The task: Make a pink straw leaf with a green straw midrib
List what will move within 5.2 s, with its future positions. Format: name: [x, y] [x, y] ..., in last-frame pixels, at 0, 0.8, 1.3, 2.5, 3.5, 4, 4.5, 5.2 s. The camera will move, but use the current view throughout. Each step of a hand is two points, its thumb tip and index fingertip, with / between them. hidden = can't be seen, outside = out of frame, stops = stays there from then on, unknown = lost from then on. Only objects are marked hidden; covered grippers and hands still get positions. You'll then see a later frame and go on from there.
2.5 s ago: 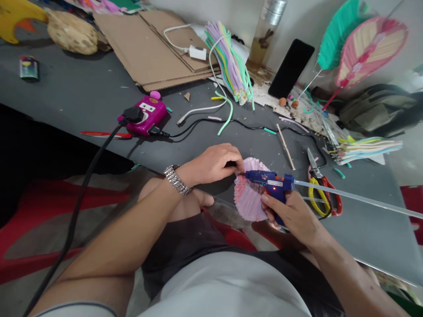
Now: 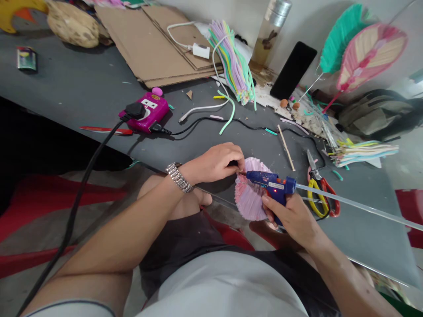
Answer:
blue hot glue gun: [274, 187] [273, 187] [273, 186] [273, 186] [284, 190] [280, 193] [279, 192] [276, 192]
left hand: [239, 167]/[240, 173] [239, 167]/[240, 173] [239, 167]/[240, 174] [239, 167]/[240, 174] [230, 175]/[236, 179] [237, 183]/[238, 188] stops
right hand: [260, 196]/[270, 209] [260, 195]/[270, 209] [259, 197]/[269, 213] [260, 197]/[268, 211] [271, 202]/[279, 219] [268, 205]/[276, 219] [269, 205]/[278, 219] [269, 207]/[281, 223]

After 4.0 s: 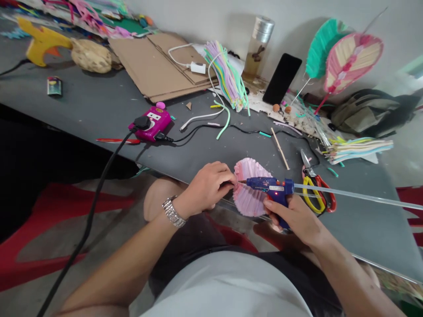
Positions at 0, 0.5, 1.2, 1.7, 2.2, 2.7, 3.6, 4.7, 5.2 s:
right hand: [262, 201]/[270, 214] [263, 201]/[272, 214] [263, 203]/[274, 217] [265, 206]/[273, 214] [263, 205]/[272, 215] [262, 203]/[275, 220] stops

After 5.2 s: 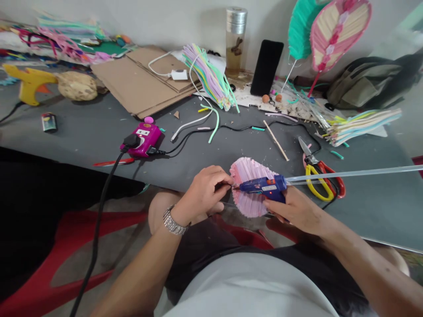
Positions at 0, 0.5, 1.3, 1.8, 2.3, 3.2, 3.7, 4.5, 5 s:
blue hot glue gun: [268, 188] [269, 187] [391, 170] [380, 186] [375, 185] stops
thin wooden stick: [276, 140] [276, 140] [276, 140] [276, 140] [266, 140] [242, 140] [243, 142] [248, 144] [248, 145]
left hand: [227, 184]/[233, 186] [227, 183]/[233, 187] [229, 186]/[232, 187] [232, 190]/[232, 187] [237, 193]/[233, 188] stops
right hand: [264, 204]/[280, 217] [265, 204]/[278, 215] [365, 182]/[363, 177] [377, 181]/[388, 197] unknown

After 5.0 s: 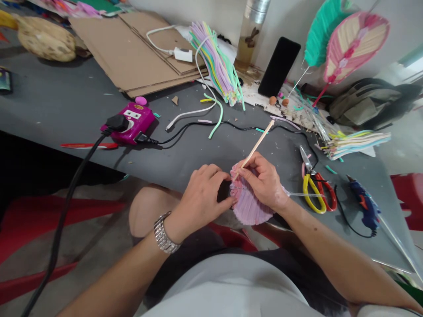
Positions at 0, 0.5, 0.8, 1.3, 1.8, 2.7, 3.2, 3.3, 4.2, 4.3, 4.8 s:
pink straw leaf on wire stem: [253, 196] [253, 196] [253, 196] [253, 195] [253, 195] [252, 194] [254, 195] [253, 196] [256, 191] [256, 190] [335, 193]
thin wooden stick: [255, 149] [253, 152] [259, 151] [255, 153] [273, 171] [250, 176] [260, 169] [257, 172] [286, 206] [285, 205] outside
left hand: [234, 196]/[229, 183] [235, 197]/[229, 184] [234, 197]/[228, 183] [235, 197]/[229, 183] [238, 196]/[232, 182] [236, 196]/[231, 185] [240, 197]/[231, 184] [239, 197]/[231, 185] [211, 185]/[209, 184] [200, 188]/[197, 193] [228, 223]/[223, 244]
right hand: [240, 168]/[242, 174] [237, 171]/[240, 176] [240, 169]/[242, 175] [238, 171]/[238, 176] [246, 181]/[244, 182] [240, 188]/[237, 189] [243, 183]/[241, 184] [242, 185]/[240, 186] [301, 201]/[292, 200] [299, 200]/[292, 203] [337, 274]/[318, 249]

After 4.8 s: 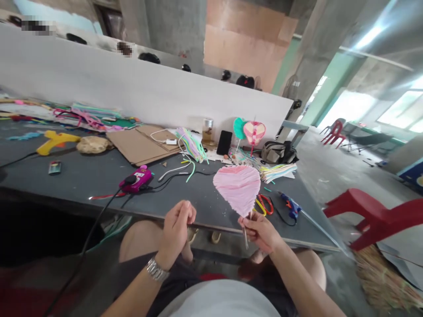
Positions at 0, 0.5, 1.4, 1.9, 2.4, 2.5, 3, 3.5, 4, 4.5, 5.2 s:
pink straw leaf on wire stem: [238, 188] [228, 210] [229, 211] stops
thin wooden stick: [245, 232] [253, 231] [242, 186] [241, 185] [242, 181] [238, 180] [235, 181] [234, 181] [240, 180] stops
left hand: [189, 202]/[189, 220] [214, 219]/[216, 209] [229, 228]/[226, 203] stops
right hand: [242, 221]/[245, 223] [250, 233]/[250, 237] [236, 186]/[237, 190] [233, 188]/[233, 192] [234, 183]/[234, 189] [230, 184]/[230, 190] [226, 187]/[226, 192] [224, 188]/[225, 194] [232, 184]/[233, 191] stops

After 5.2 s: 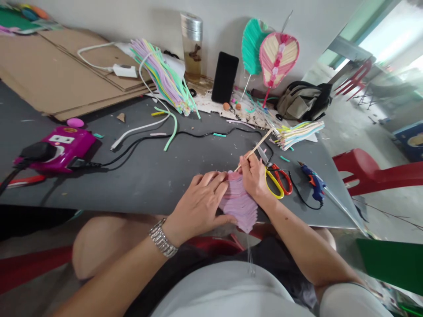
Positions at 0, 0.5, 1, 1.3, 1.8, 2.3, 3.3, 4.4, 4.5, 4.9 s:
thin wooden stick: [254, 150] [251, 149] [255, 151] [251, 150] [243, 147] [243, 148] [251, 148] [244, 149] [245, 152] [245, 152]
left hand: [240, 222]/[229, 186] [241, 221]/[229, 186] [241, 224]/[229, 186] [238, 220]/[227, 189] [238, 222]/[226, 189] [239, 222]/[226, 191] [245, 224]/[236, 186] [210, 221]/[212, 221] [214, 229]/[215, 229] [228, 231]/[225, 218]
right hand: [242, 157]/[243, 166] [240, 158]/[241, 166] [243, 158]/[242, 166] [236, 157]/[235, 165] [231, 157]/[231, 166] [230, 157]/[230, 166] [240, 158]/[240, 166] [258, 159]/[257, 162] [264, 183]/[262, 190] [250, 260]/[245, 250]

